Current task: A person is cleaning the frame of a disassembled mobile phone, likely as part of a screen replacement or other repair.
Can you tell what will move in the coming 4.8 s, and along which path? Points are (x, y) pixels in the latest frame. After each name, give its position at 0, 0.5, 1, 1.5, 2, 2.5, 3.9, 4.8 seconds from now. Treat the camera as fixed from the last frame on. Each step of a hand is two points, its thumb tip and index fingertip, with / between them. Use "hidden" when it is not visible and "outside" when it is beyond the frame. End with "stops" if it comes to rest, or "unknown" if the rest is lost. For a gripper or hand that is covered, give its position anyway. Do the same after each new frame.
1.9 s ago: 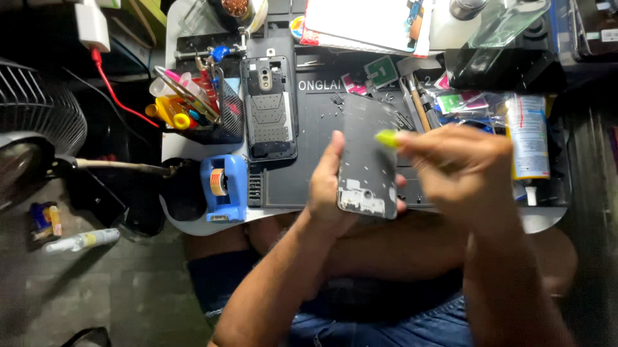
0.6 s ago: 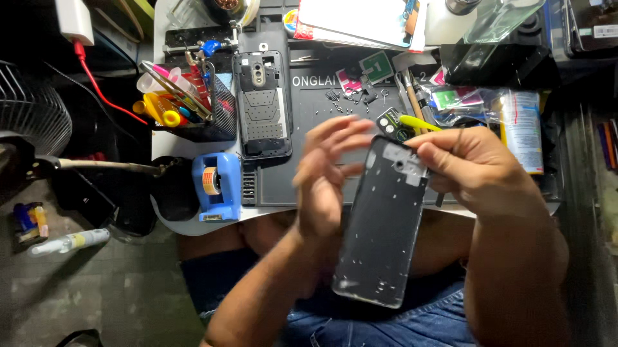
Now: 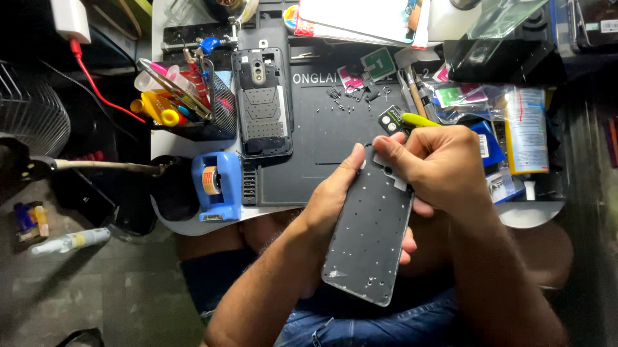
dark gray phone frame with white speckles: (370, 227) (358, 214) (358, 216) (371, 188) (384, 180) stops
left hand: (360, 142)/(421, 157) (337, 138)/(377, 122) (337, 140)/(380, 126) (389, 191)/(358, 127) (386, 204)/(356, 147) (396, 209)/(370, 151) (398, 211)/(372, 141) (398, 216)/(370, 139)
right hand: (377, 140)/(417, 174) (424, 121)/(421, 104) (410, 137)/(402, 135) (403, 146)/(399, 133) (373, 158)/(370, 150) (367, 156)/(360, 152) (367, 156)/(356, 154) (364, 160)/(352, 163)

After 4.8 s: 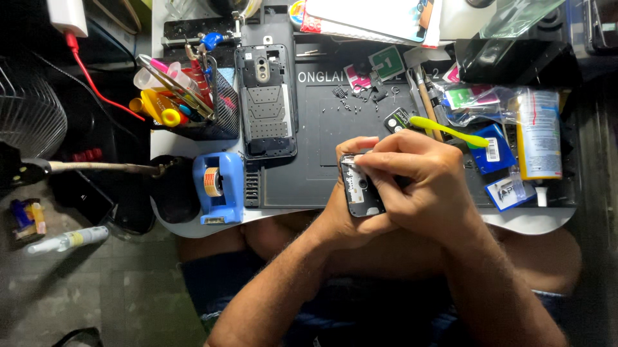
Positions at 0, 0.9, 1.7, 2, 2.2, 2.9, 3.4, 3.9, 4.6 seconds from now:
dark gray phone frame with white speckles: (392, 181) (393, 182) (394, 180) (393, 180) (393, 179) (393, 180) (394, 182) (411, 208) (364, 155)
left hand: (404, 219)/(376, 139) (406, 218)/(377, 127) (406, 220)/(374, 123) (406, 215)/(369, 121) (408, 216)/(364, 121) (410, 217)/(361, 120) (407, 216)/(356, 117) (326, 146)/(406, 128) (338, 127)/(373, 148)
right hand: (370, 161)/(357, 164) (373, 159)/(358, 162) (374, 156)/(359, 150) (377, 159)/(363, 153) (376, 157)/(361, 151) (382, 162)/(363, 157) (379, 159)/(370, 148) (436, 220)/(411, 155) (344, 187)/(346, 190)

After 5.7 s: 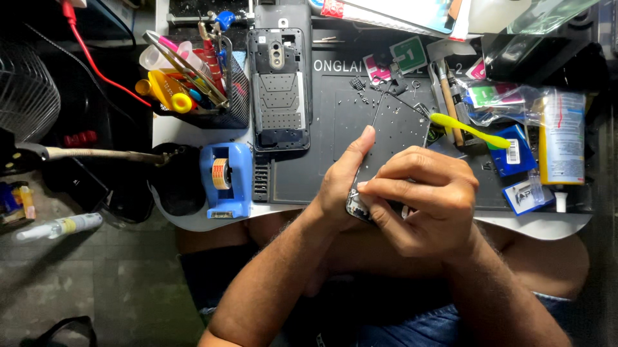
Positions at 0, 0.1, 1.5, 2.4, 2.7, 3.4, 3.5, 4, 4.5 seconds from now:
dark gray phone frame with white speckles: (390, 156) (390, 158) (391, 157) (392, 156) (392, 157) (393, 161) (394, 164) (397, 169) (397, 169)
left hand: (370, 127)/(398, 171) (369, 127)/(364, 169) (370, 127)/(378, 170) (371, 128)/(383, 174) (371, 127)/(408, 174) (373, 129)/(376, 174) (374, 130)/(401, 178) (380, 132)/(391, 177) (383, 132)/(401, 180)

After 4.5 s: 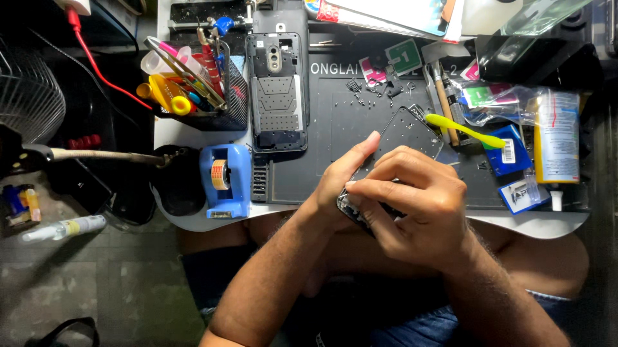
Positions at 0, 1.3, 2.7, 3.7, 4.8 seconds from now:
dark gray phone frame with white speckles: (391, 169) (393, 172) (373, 154) (359, 139) (381, 155)
lime green toothbrush: (465, 130) (465, 130) (465, 130) (465, 130) (429, 202)
left hand: (378, 133)/(395, 180) (383, 134)/(391, 179) (336, 131)/(414, 139) (328, 122)/(394, 115) (351, 118)/(427, 143)
right hand: (350, 189)/(348, 192) (355, 194)/(346, 197) (463, 140)/(489, 152) (470, 172)/(463, 151) (417, 201)/(400, 189)

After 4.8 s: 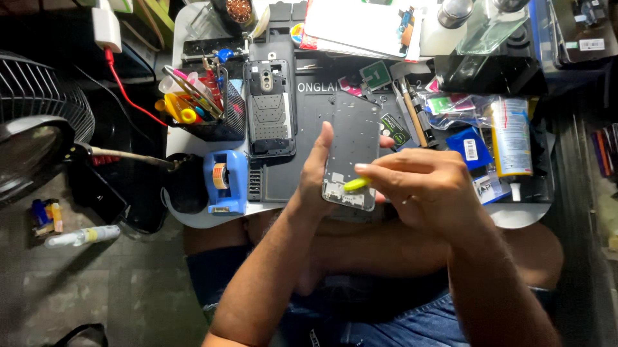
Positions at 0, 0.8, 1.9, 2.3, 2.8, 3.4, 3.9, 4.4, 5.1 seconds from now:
dark gray phone frame with white speckles: (352, 152) (369, 162) (365, 164) (366, 166) (368, 163) (369, 163) (366, 164) (347, 144) (346, 147)
lime green toothbrush: (386, 184) (363, 186) (363, 172) (371, 177) (359, 184) (364, 193) (362, 187) (400, 191) (418, 151)
left hand: (326, 124)/(389, 141) (347, 129)/(346, 176) (342, 130)/(384, 181) (347, 134)/(385, 185) (346, 132)/(357, 156) (350, 134)/(353, 159) (346, 135)/(360, 148) (320, 125)/(375, 129) (321, 122)/(373, 126)
right hand: (371, 180)/(358, 171) (352, 200)/(338, 184) (363, 162)/(347, 174) (359, 169)/(350, 175) (351, 175)/(336, 182) (350, 186)/(339, 191) (362, 175)/(339, 184) (380, 195)/(372, 190) (414, 143)/(400, 144)

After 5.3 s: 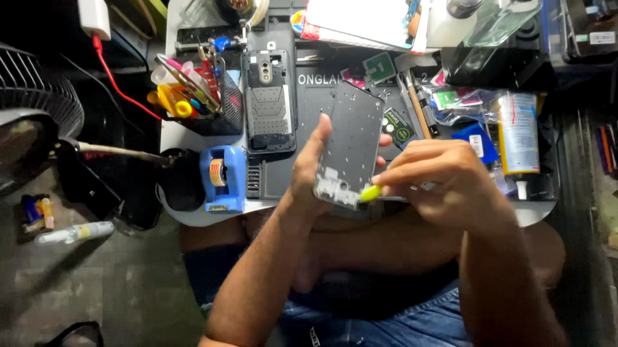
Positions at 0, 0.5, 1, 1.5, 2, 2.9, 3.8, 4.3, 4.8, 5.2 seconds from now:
dark gray phone frame with white speckles: (350, 147) (357, 155) (352, 156) (349, 148) (348, 149) (356, 170) (351, 175) (348, 179) (354, 188) (358, 194)
lime green toothbrush: (401, 188) (395, 195) (389, 199) (429, 138) (420, 155) (436, 134) (434, 143) (448, 134) (427, 178) (427, 178)
left hand: (323, 118)/(379, 130) (340, 120)/(377, 132) (337, 122)/(382, 139) (331, 116)/(381, 128) (324, 120)/(379, 129) (337, 134)/(391, 146) (338, 151)/(387, 156) (332, 153)/(390, 151) (342, 158)/(401, 160) (353, 166)/(399, 165)
right hand: (382, 187)/(375, 185) (391, 180)/(370, 199) (381, 185)/(363, 205) (418, 130)/(410, 126) (398, 155)/(395, 144) (437, 128)/(419, 126) (408, 138)/(409, 125) (432, 125)/(435, 110) (419, 137)/(422, 118) (412, 150)/(415, 131)

